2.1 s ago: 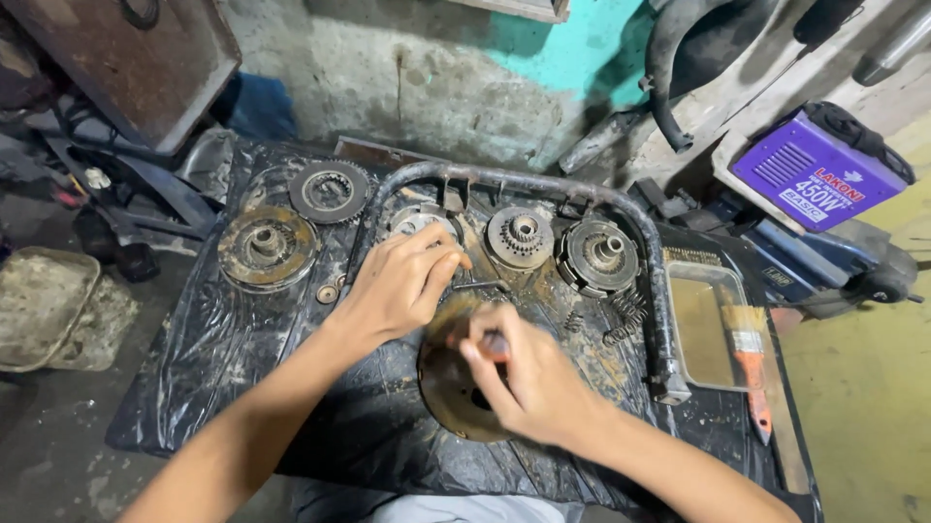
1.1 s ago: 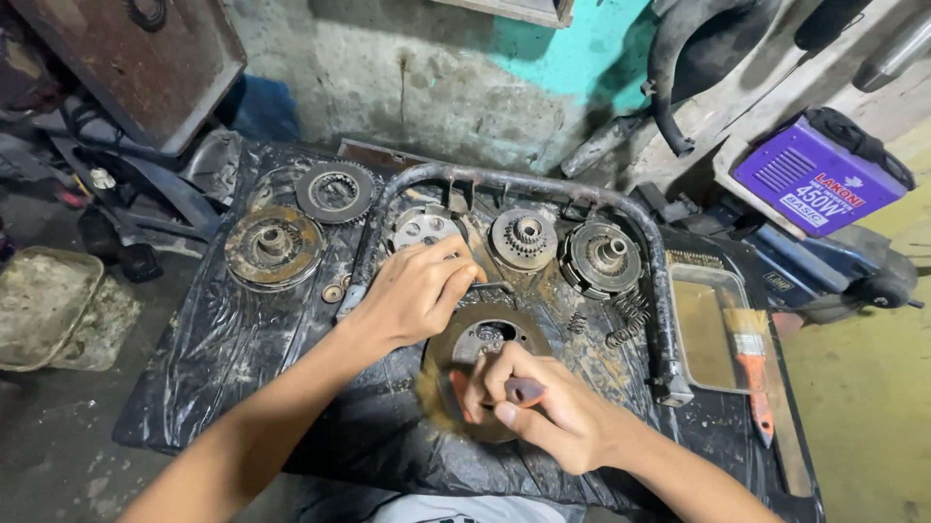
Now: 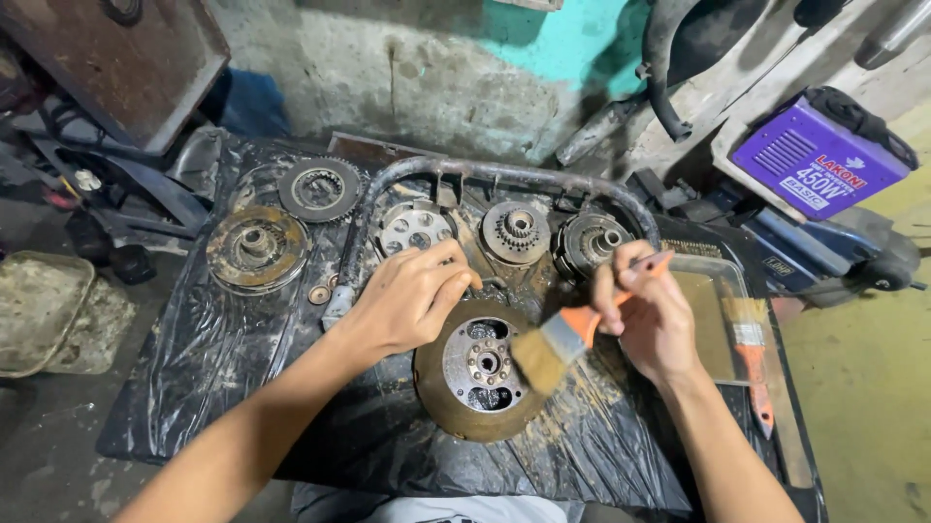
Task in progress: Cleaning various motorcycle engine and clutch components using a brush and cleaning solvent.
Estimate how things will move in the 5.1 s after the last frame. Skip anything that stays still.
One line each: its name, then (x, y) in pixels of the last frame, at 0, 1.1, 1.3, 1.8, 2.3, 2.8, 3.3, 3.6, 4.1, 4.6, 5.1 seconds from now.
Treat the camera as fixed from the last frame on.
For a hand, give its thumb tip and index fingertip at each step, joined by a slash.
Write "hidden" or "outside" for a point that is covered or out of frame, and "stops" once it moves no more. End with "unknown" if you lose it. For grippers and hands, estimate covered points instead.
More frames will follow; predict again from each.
orange-handled paintbrush: (585, 321) (588, 327) (556, 371) (586, 320) (581, 339) (570, 361) (584, 349) (602, 346) (568, 292) (595, 340) (588, 288)
right hand: (626, 275)/(623, 267) (618, 276)/(615, 282) (556, 325)/(559, 321) (623, 272)/(628, 273) (599, 308)/(599, 291) (569, 329)/(569, 318) (588, 307)/(588, 303) (618, 298)/(616, 298) (605, 278)/(608, 276) (627, 285)/(620, 285) (641, 270)/(634, 275)

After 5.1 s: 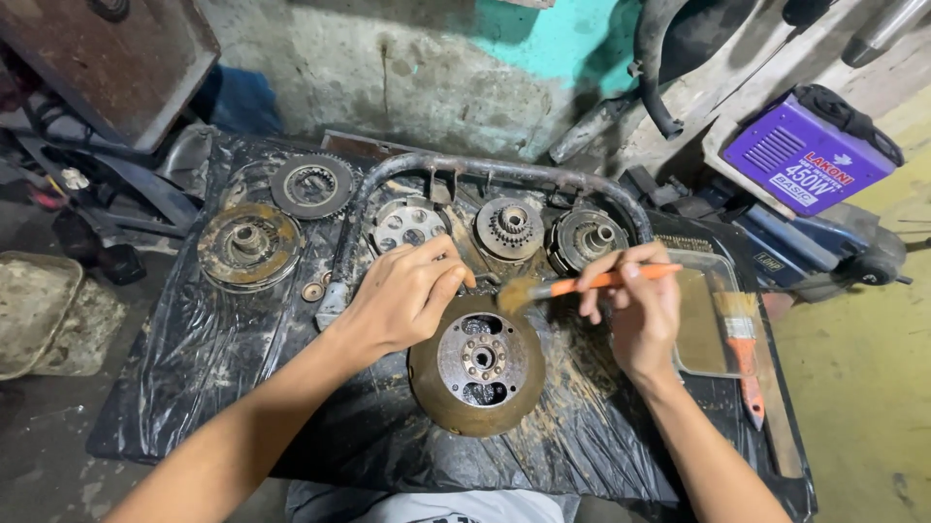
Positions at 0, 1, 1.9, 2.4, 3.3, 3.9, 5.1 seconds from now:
orange-handled paintbrush: (582, 283) (557, 295) (585, 309) (563, 293) (616, 355) (643, 380) (578, 298)
left hand: (462, 271)/(463, 287) (460, 268)/(461, 286) (476, 296)/(471, 284) (473, 310)/(476, 305) (473, 322)/(480, 316) (462, 337)/(440, 338) (462, 345)/(442, 332)
right hand: (633, 264)/(627, 269) (603, 273)/(596, 276) (634, 278)/(630, 285) (616, 271)/(612, 278) (568, 391)/(538, 380) (545, 395)/(526, 382) (640, 281)/(628, 292)

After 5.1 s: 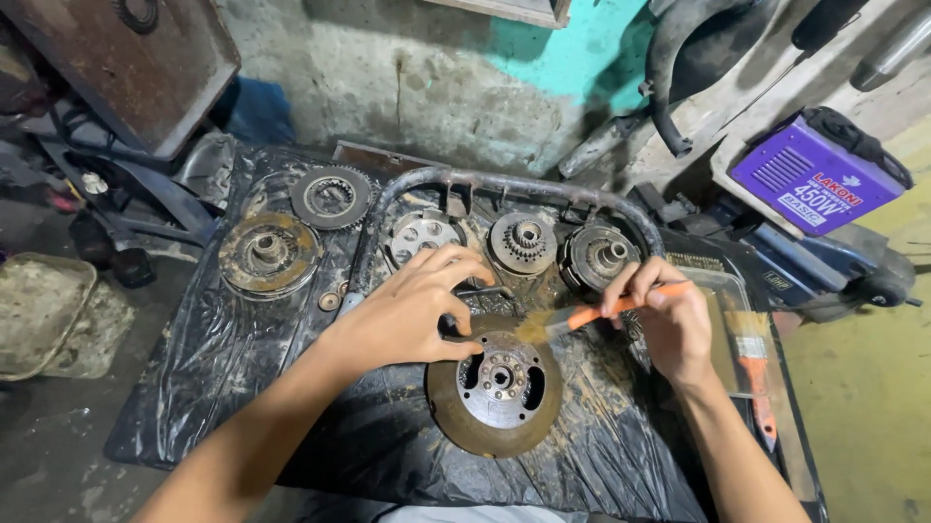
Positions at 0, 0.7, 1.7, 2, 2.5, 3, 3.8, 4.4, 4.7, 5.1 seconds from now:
orange-handled paintbrush: (594, 312) (600, 300) (584, 294) (604, 323) (590, 371) (605, 306) (573, 304) (602, 316) (604, 314) (561, 304)
left hand: (477, 356)/(458, 342) (474, 352)/(452, 341) (474, 357)/(453, 343) (474, 357)/(452, 343) (475, 356)/(452, 340) (475, 356)/(451, 342) (469, 325)/(469, 312) (489, 340)/(485, 318) (487, 344)/(473, 317) (473, 336)/(435, 335)
right hand: (656, 297)/(643, 307) (662, 279)/(654, 274) (657, 267)/(627, 266) (670, 278)/(642, 298) (620, 309)/(600, 328) (641, 280)/(640, 273) (620, 288)/(611, 292) (654, 296)/(645, 297) (657, 290)/(652, 288) (613, 288)/(600, 279)

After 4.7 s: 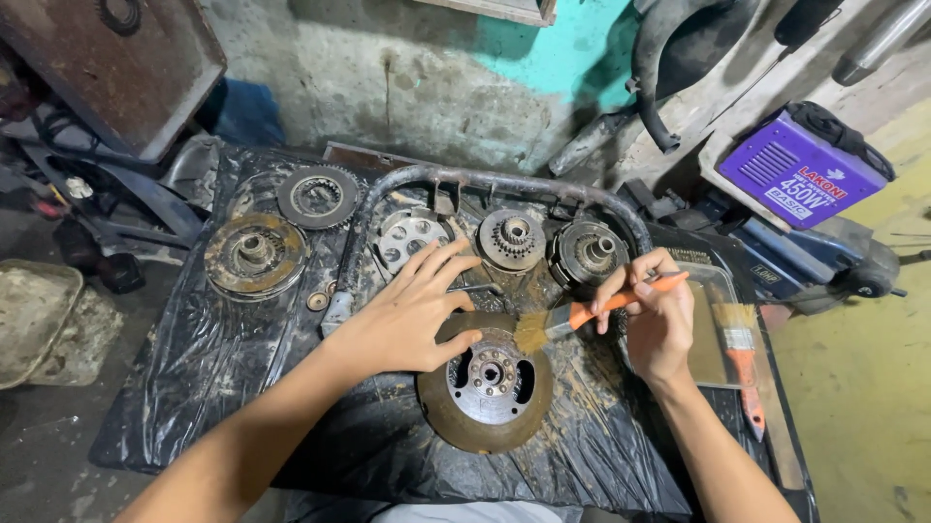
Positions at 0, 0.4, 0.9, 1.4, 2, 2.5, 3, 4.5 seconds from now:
orange-handled paintbrush: (592, 309) (549, 301) (582, 294) (581, 308) (596, 319) (595, 315) (581, 365) (599, 372)
left hand: (477, 342)/(463, 315) (463, 334)/(424, 334) (469, 333)/(431, 328) (487, 334)/(478, 311) (481, 335)/(471, 321) (479, 336)/(470, 324) (480, 336)/(471, 323) (488, 329)/(482, 289)
right hand: (644, 285)/(639, 283) (600, 284)/(588, 275) (639, 277)/(636, 274) (634, 280)/(629, 275) (643, 279)/(639, 289) (641, 271)/(634, 283) (602, 311)/(591, 311) (618, 302)/(600, 322)

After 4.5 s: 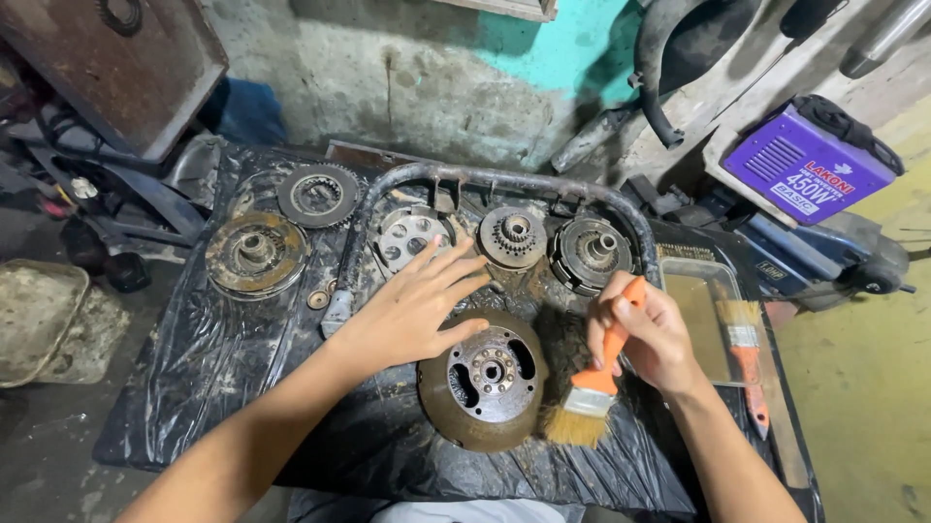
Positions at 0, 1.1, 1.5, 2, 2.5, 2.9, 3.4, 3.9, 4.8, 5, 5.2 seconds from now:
orange-handled paintbrush: (601, 369) (595, 350) (590, 363) (577, 377) (593, 348) (600, 360) (592, 352) (594, 308) (590, 309) (580, 291) (592, 313)
left hand: (489, 326)/(483, 286) (486, 328)/(476, 295) (486, 326)/(477, 293) (486, 328)/(476, 297) (466, 307)/(464, 283) (446, 293)/(457, 284) stops
right hand: (619, 298)/(601, 319) (621, 277)/(608, 299) (607, 299)/(594, 316) (599, 333)/(582, 339) (619, 290)/(602, 298) (630, 299)/(616, 319) (620, 297)/(609, 314) (649, 264)/(631, 268) (651, 271)/(629, 281) (644, 272)/(620, 278) (655, 282)/(631, 295)

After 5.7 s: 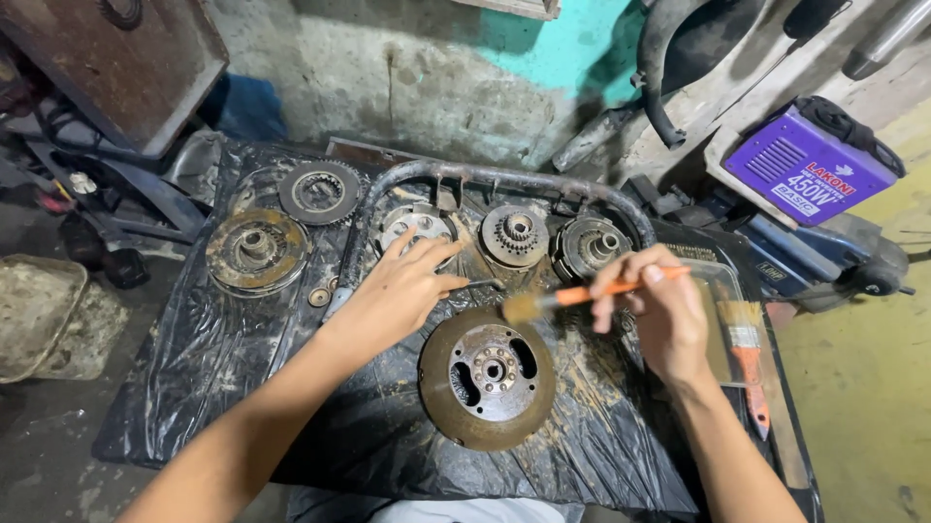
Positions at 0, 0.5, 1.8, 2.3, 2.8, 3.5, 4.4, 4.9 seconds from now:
orange-handled paintbrush: (588, 292) (614, 304) (586, 305) (602, 316) (600, 313) (612, 327) stops
left hand: (442, 296)/(459, 289) (498, 329)/(502, 321) (452, 283)/(452, 286) (455, 287)/(452, 286) stops
right hand: (652, 272)/(631, 284) (682, 270)/(659, 287) (652, 280)/(631, 295) (662, 281)/(645, 300) (659, 277)/(641, 294) (668, 280)/(652, 297) (663, 265)/(642, 285) (660, 264)/(639, 285)

